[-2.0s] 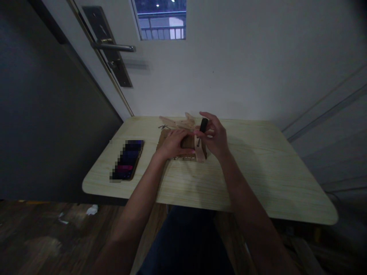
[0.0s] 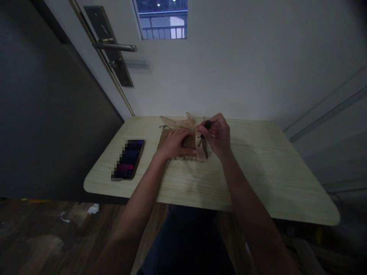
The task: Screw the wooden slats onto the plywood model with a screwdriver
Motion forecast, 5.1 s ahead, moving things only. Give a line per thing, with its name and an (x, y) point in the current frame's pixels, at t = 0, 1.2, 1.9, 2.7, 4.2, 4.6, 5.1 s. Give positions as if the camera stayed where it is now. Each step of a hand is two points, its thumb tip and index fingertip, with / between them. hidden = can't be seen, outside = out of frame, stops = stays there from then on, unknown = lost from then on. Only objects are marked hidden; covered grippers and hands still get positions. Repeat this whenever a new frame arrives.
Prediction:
right hand: (198, 128)/(208, 126) (203, 125)/(195, 122) (197, 128)/(201, 124) (197, 127)/(206, 121) (196, 130)/(193, 122) (202, 127)/(196, 121) (195, 128)/(197, 122)

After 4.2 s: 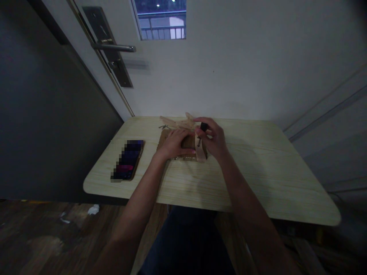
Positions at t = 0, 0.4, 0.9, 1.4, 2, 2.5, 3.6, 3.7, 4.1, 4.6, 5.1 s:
right hand: (195, 130)/(192, 122) (201, 127)/(195, 121) (195, 129)/(197, 122) (204, 124)/(198, 121) (202, 123)/(200, 119) (198, 127)/(197, 124) (195, 130)/(196, 123) (196, 129)/(195, 123) (199, 126)/(198, 120) (203, 125)/(196, 119) (196, 128)/(201, 124)

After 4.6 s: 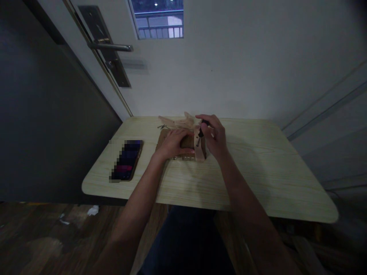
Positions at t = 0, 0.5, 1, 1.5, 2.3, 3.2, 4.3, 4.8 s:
right hand: (202, 124)/(195, 119) (195, 128)/(200, 124) (202, 126)/(194, 115) (196, 127)/(200, 121) (198, 127)/(202, 123) (194, 128)/(202, 120) (194, 128)/(198, 126) (207, 123)/(197, 125)

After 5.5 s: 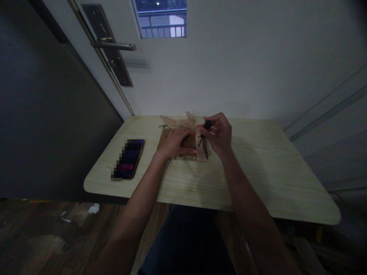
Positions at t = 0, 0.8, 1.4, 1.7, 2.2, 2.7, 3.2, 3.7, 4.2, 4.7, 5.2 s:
right hand: (197, 128)/(205, 122) (197, 126)/(199, 121) (204, 123)/(198, 117) (196, 126)/(204, 120) (206, 124)/(198, 116) (197, 127)/(199, 120) (201, 126)/(199, 117) (198, 127)/(199, 122) (199, 126)/(200, 117) (198, 127)/(200, 121) (200, 126)/(201, 118)

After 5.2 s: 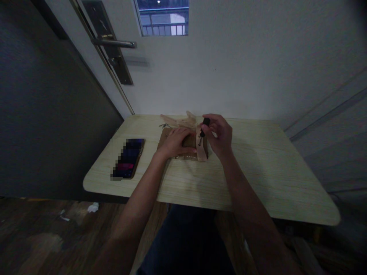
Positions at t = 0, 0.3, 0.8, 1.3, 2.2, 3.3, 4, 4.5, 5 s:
right hand: (201, 126)/(202, 118) (199, 127)/(203, 121) (204, 124)/(203, 119) (210, 122)/(202, 119) (211, 124)/(201, 119) (201, 126)/(202, 119) (204, 126)/(199, 119) (198, 128)/(201, 117) (203, 125)/(200, 118)

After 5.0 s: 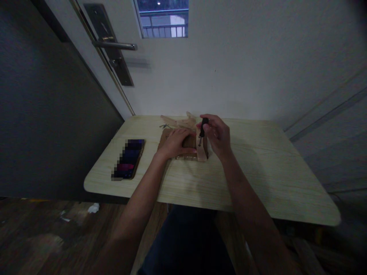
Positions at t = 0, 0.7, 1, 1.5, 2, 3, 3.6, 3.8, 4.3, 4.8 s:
right hand: (203, 125)/(200, 118) (211, 125)/(200, 119) (199, 129)/(203, 121) (205, 126)/(199, 118) (199, 128)/(199, 116) (199, 129)/(202, 120) (206, 128)/(199, 118) (199, 130)/(198, 119) stops

